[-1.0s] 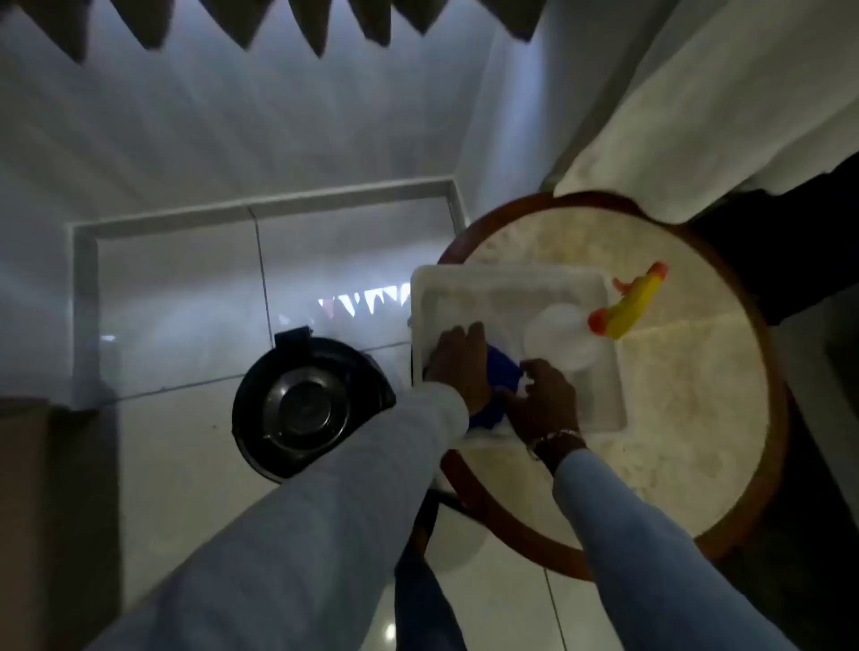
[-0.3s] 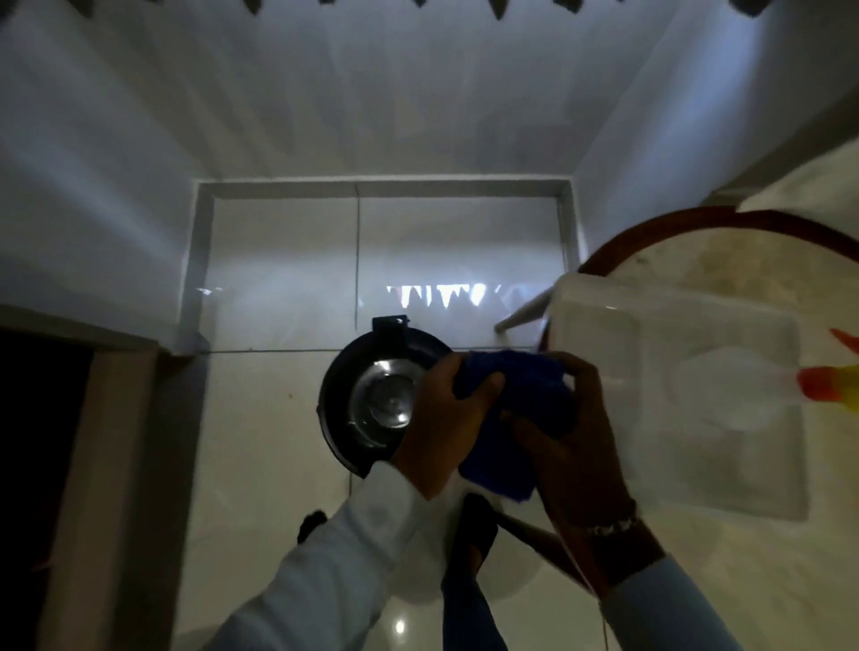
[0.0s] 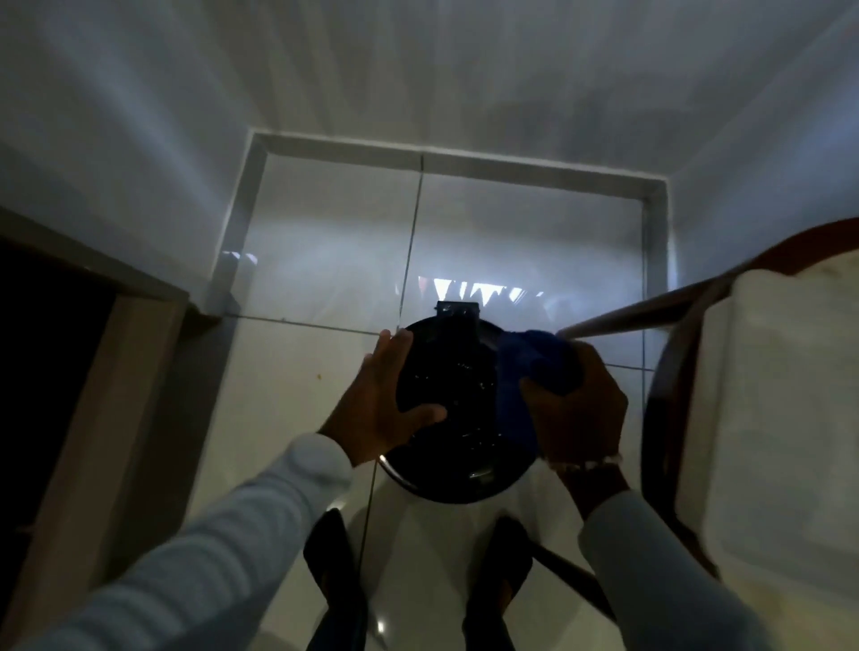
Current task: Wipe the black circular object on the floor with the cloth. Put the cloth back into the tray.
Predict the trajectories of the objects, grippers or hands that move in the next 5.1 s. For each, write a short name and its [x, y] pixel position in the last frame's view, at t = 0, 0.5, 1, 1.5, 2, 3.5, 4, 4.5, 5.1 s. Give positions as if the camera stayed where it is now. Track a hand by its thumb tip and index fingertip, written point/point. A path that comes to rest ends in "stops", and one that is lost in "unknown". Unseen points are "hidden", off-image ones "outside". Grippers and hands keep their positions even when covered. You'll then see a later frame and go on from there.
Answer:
blue cloth: [533, 378] [453, 375] [452, 377] [460, 399] [452, 386] [467, 384] [478, 385] [478, 438] [852, 456]
left hand: [452, 410]/[411, 326] [413, 462]/[409, 353] [408, 460]/[402, 351] [407, 461]/[402, 353] [406, 461]/[404, 352] [407, 465]/[407, 355] [407, 464]/[405, 354] [479, 416]/[484, 413] outside/[808, 408]
right hand: [522, 372]/[548, 342] [430, 391]/[453, 343] [420, 387]/[446, 350] [423, 414]/[442, 376] [414, 400]/[432, 361] [428, 395]/[449, 357] [440, 400]/[455, 359] [463, 463]/[487, 410] [833, 473]/outside

